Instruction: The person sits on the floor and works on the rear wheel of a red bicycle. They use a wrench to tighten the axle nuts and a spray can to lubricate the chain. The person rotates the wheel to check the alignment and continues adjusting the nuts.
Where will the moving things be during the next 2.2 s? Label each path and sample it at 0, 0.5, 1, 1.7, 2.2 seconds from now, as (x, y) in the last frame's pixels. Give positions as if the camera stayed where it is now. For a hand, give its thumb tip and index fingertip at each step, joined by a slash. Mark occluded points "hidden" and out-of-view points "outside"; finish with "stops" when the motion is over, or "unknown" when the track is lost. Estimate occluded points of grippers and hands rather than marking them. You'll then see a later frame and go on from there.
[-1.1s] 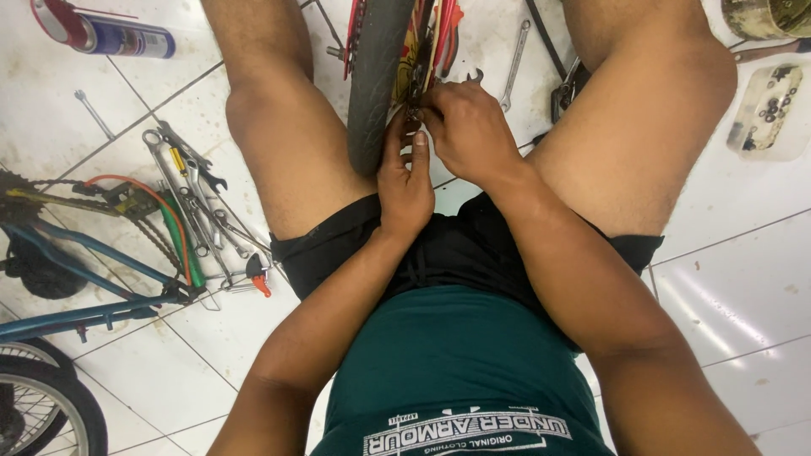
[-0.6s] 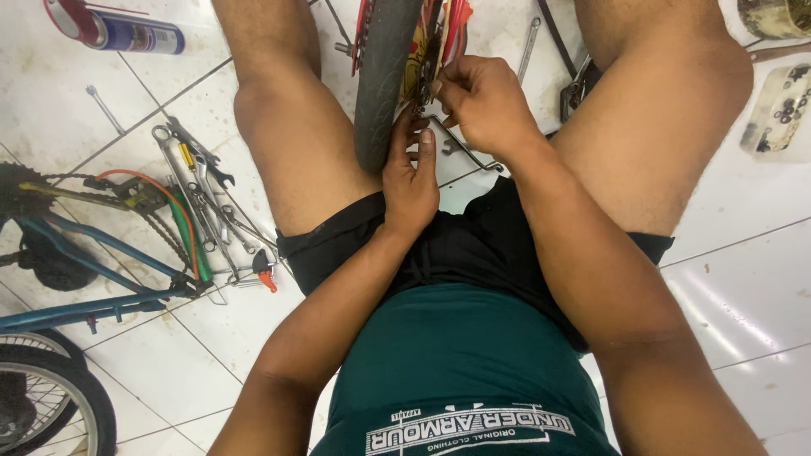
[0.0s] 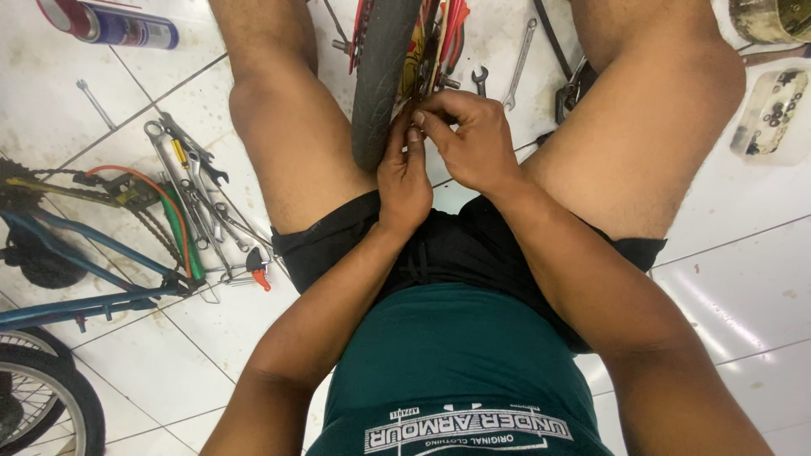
left hand: (409, 131)/(412, 102) (413, 121)/(411, 106) (421, 128)/(431, 136) (416, 127)/(426, 123) (429, 112)/(435, 106)
right hand: (417, 108)/(414, 110) (421, 120)/(415, 125) (429, 129)/(423, 122) (470, 82)/(461, 85) (457, 120)/(450, 79)

